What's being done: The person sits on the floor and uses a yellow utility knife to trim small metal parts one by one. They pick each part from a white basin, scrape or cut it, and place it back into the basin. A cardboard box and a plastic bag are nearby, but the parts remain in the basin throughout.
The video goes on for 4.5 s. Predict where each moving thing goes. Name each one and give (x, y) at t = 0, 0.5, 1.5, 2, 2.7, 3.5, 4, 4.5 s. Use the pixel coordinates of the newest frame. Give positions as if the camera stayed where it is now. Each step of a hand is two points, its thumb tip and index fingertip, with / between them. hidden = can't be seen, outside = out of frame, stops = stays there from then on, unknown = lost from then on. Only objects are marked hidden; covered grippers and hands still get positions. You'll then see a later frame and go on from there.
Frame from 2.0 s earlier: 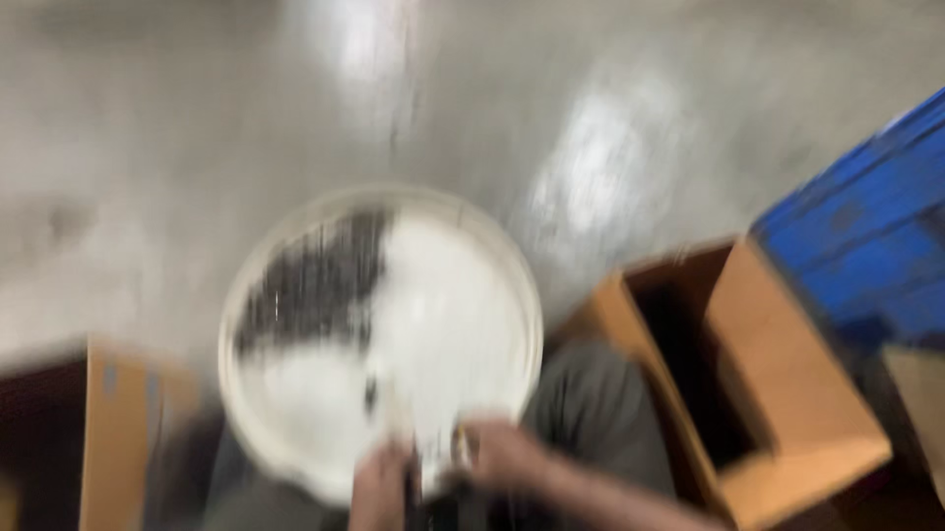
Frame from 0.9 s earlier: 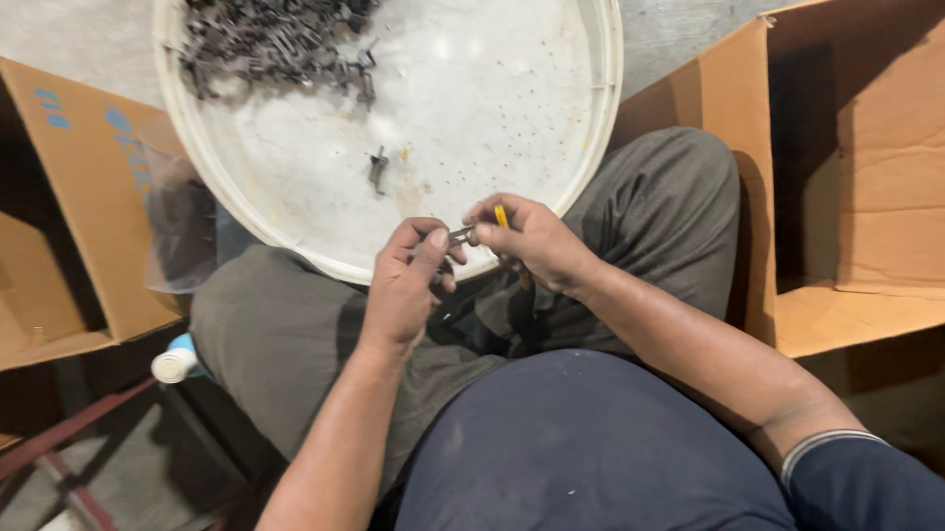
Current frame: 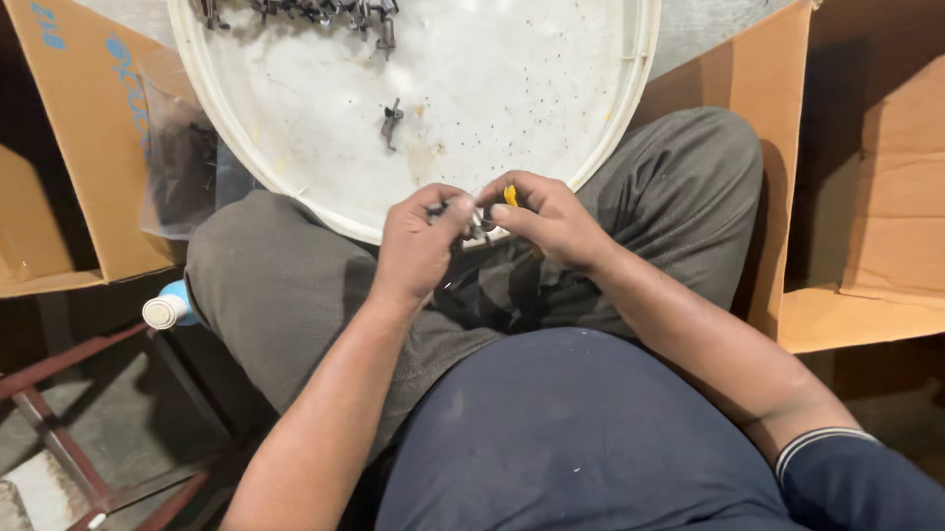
yellow utility knife: (511, 198) (498, 218) (495, 227) (507, 214) (510, 207) (488, 223) (484, 225) (510, 210)
small dark bent part: (478, 220) (474, 230) (474, 234) (471, 228) (470, 231) (455, 223) (458, 228) (475, 228)
left hand: (475, 202)/(480, 208) (467, 201)/(469, 213) (470, 206)/(473, 216) (469, 202)/(471, 214) (468, 202)/(471, 210) (451, 196)/(453, 206) (457, 200)/(459, 210) (454, 205)/(462, 202)
right hand: (495, 212)/(488, 204) (471, 263)/(507, 224) (470, 266)/(515, 235) (481, 253)/(495, 220) (494, 229)/(495, 211) (484, 237)/(468, 206) (484, 229)/(473, 213) (499, 236)/(491, 204)

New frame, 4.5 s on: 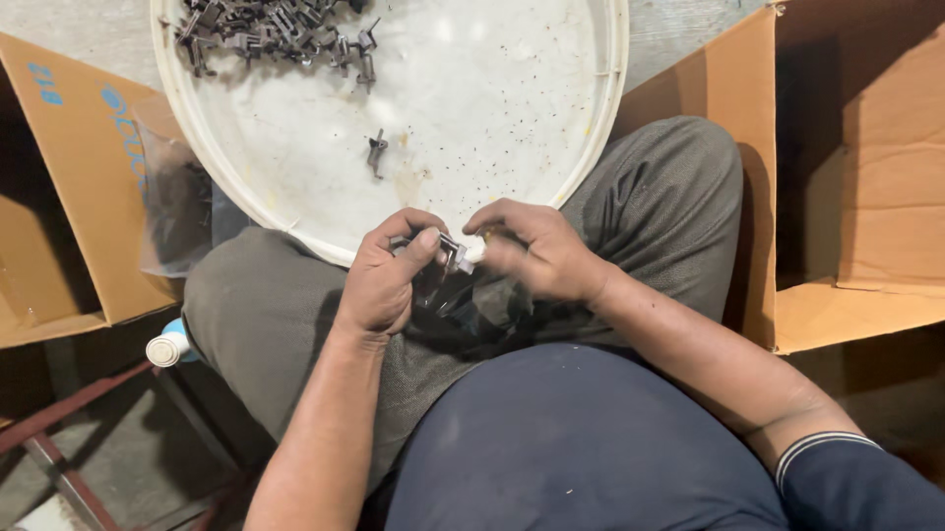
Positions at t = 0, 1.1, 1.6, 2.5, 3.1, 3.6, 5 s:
yellow utility knife: (489, 235) (487, 261) (499, 215) (496, 239) (493, 211) (392, 163) (491, 200)
small dark bent part: (456, 254) (459, 256) (470, 228) (477, 231) (461, 222) hidden hidden
small dark bent part: (376, 150) (376, 150) (376, 150) (376, 150) (376, 150) (376, 150) (434, 198)
handful of small dark parts: (400, 245) (406, 245) (425, 245) (425, 246) (406, 245) (322, 229) (403, 248)
left hand: (433, 233)/(442, 229) (441, 234)/(447, 236) (458, 233)/(471, 237) (460, 238)/(471, 243) (439, 232)/(453, 233) (263, 191)/(293, 180) (398, 200)/(414, 208)
right hand: (479, 261)/(470, 229) (466, 298)/(492, 261) (465, 249)/(493, 223) (461, 252)/(509, 244) (465, 241)/(458, 211) (379, 177)/(359, 146) (481, 206)/(458, 194)

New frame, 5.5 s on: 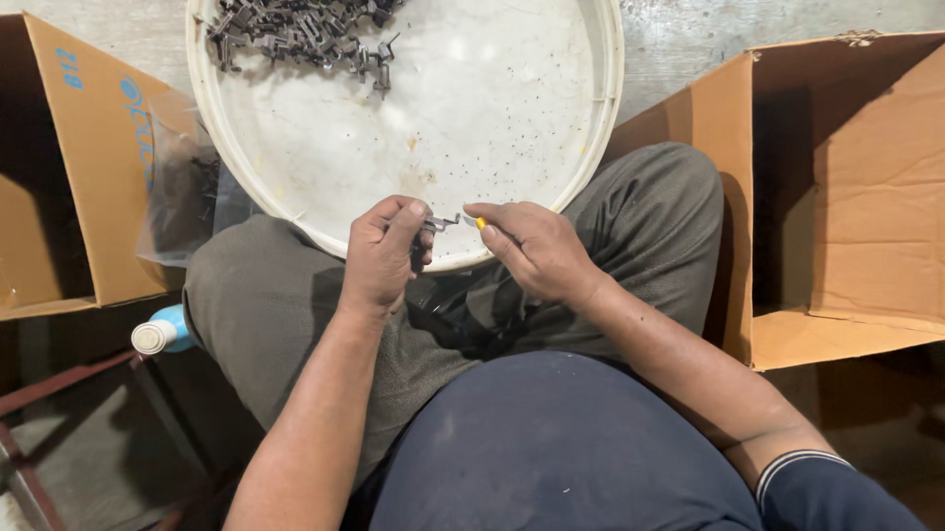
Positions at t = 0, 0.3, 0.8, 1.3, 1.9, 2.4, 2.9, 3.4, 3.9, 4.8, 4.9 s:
yellow utility knife: (480, 223) (477, 226) (477, 233) (499, 225) (495, 231) (493, 241) (504, 226) (506, 230) (497, 243) (504, 230) (506, 229)
small dark bent part: (442, 223) (446, 227) (439, 233) (466, 250) (460, 243) (464, 253) (464, 240) (465, 233) (468, 246) stops
left hand: (418, 204)/(429, 219) (427, 207)/(435, 224) (417, 208)/(428, 225) (449, 224)/(455, 238) (439, 218)/(447, 234) (453, 226)/(457, 242) (446, 220)/(453, 235) (450, 223)/(455, 223) (458, 241)/(460, 236) (453, 232)/(457, 239) (456, 233)/(460, 243)
right hand: (483, 231)/(469, 207) (479, 233)/(467, 212) (476, 241)/(464, 224) (477, 233)/(477, 238) (473, 258)/(487, 227) (475, 253)/(503, 248) (478, 247)/(491, 238) (478, 243)/(486, 230) (465, 258)/(506, 251) (469, 247)/(510, 240) (471, 247)/(512, 238)

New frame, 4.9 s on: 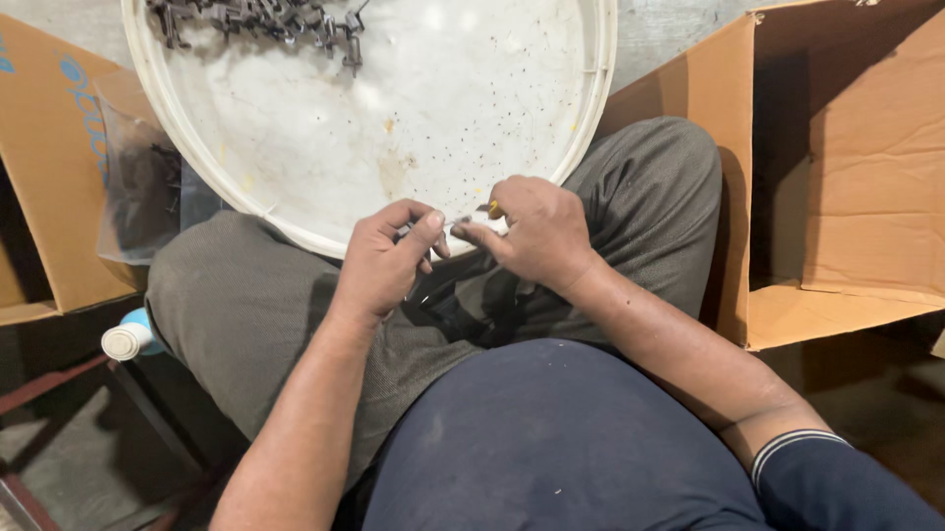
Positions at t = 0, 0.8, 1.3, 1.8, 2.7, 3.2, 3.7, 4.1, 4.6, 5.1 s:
yellow utility knife: (495, 209) (493, 220) (493, 222) (495, 223) (499, 200) (497, 206) (477, 227) (476, 232) (474, 239) (486, 219)
small dark bent part: (456, 224) (462, 226) (461, 227) (460, 230) (473, 231) (454, 226) (448, 238) (449, 242) (447, 246) (441, 238)
handful of small dark parts: hidden hidden hidden hidden hidden (426, 236) (403, 220) (405, 222) (405, 223) (396, 220)
left hand: (441, 216)/(446, 227) (448, 220)/(450, 232) (444, 217)/(447, 232) (441, 216)/(444, 231) (466, 228)/(470, 237) (471, 231)/(466, 224) (438, 208)/(438, 223) (439, 212)/(439, 226) (443, 212)/(441, 227) (435, 208)/(433, 221)
right hand: (457, 230)/(501, 218) (457, 234)/(503, 228) (458, 233)/(504, 229) (457, 235)/(504, 231) (475, 212)/(471, 206) (468, 223)/(472, 212) (448, 271)/(480, 231) (446, 274)/(492, 241) (448, 279)/(490, 247) (465, 239)/(456, 222)

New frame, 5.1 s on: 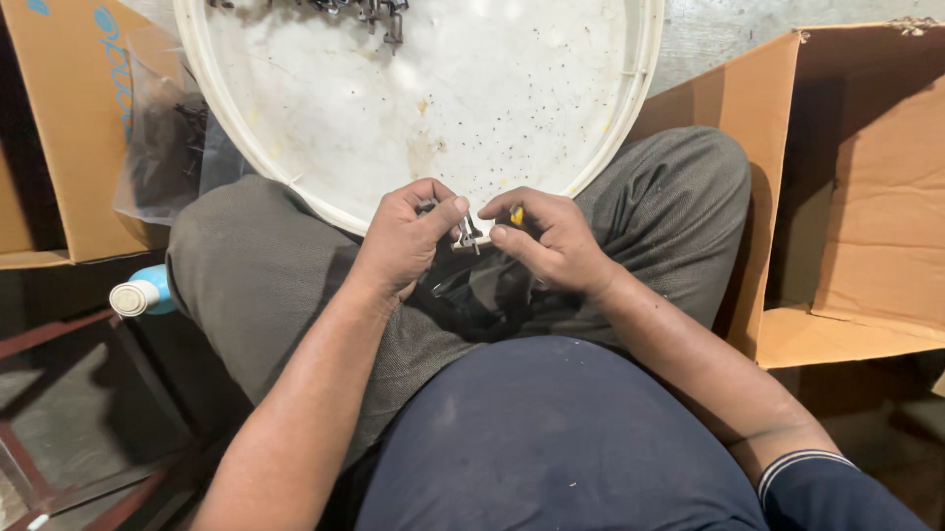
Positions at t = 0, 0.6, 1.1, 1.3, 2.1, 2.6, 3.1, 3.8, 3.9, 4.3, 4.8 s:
yellow utility knife: (517, 217) (519, 210) (510, 229) (507, 235) (521, 227) (521, 224) (522, 227) (525, 219) (526, 217) (513, 229) (517, 229)
small dark bent part: (468, 232) (477, 233) (481, 241) (482, 243) (482, 238) (489, 220) (493, 223) (479, 227) (486, 236) (460, 237) (468, 203)
left hand: (465, 200)/(462, 213) (470, 205)/(473, 214) (468, 208)/(476, 216) (471, 208)/(477, 215) (477, 209)/(482, 213) (478, 212)/(485, 228) (479, 215)/(486, 231) (455, 220)/(460, 227) (458, 222)/(460, 229) (453, 204)/(454, 209) (488, 185)/(493, 187)
right hand: (494, 235)/(486, 217) (496, 250)/(497, 223) (480, 286)/(513, 234) (476, 287)/(521, 242) (489, 250)/(498, 218) (483, 235)/(531, 230) (484, 236)/(532, 236) (488, 242)/(508, 196) (496, 247)/(497, 217) (489, 256)/(478, 228) (502, 231)/(490, 207)

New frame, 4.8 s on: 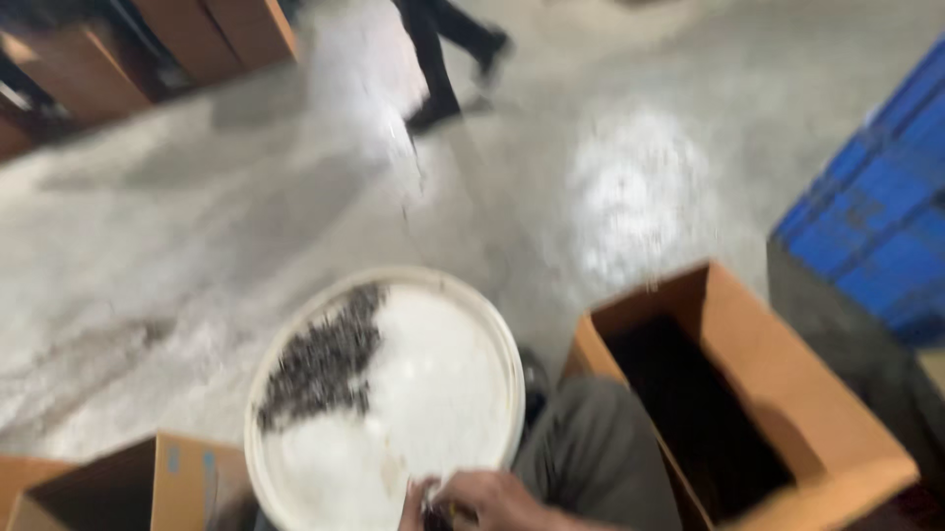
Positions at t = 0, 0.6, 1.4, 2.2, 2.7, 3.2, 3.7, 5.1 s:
yellow utility knife: (462, 510) (563, 447) (514, 441) (500, 466) (508, 448) (497, 429) (518, 421) (419, 444)
small dark bent part: hidden hidden (373, 409) (373, 409) (362, 411) (349, 414) (340, 441) (344, 437)
small dark bent part: hidden hidden hidden hidden hidden hidden (361, 442) (387, 460)
left hand: (450, 488)/(454, 488) (343, 510)/(341, 500) outside outside (392, 395)/(381, 400) (353, 416)/(358, 415) (332, 433)/(337, 425) (360, 430)/(357, 425)
right hand: (452, 515)/(440, 500) (551, 435)/(543, 412) (508, 453)/(502, 450) (496, 480)/(493, 473) (504, 462)/(499, 459) (495, 447)/(489, 443) (518, 441)/(515, 437) (423, 460)/(424, 444)

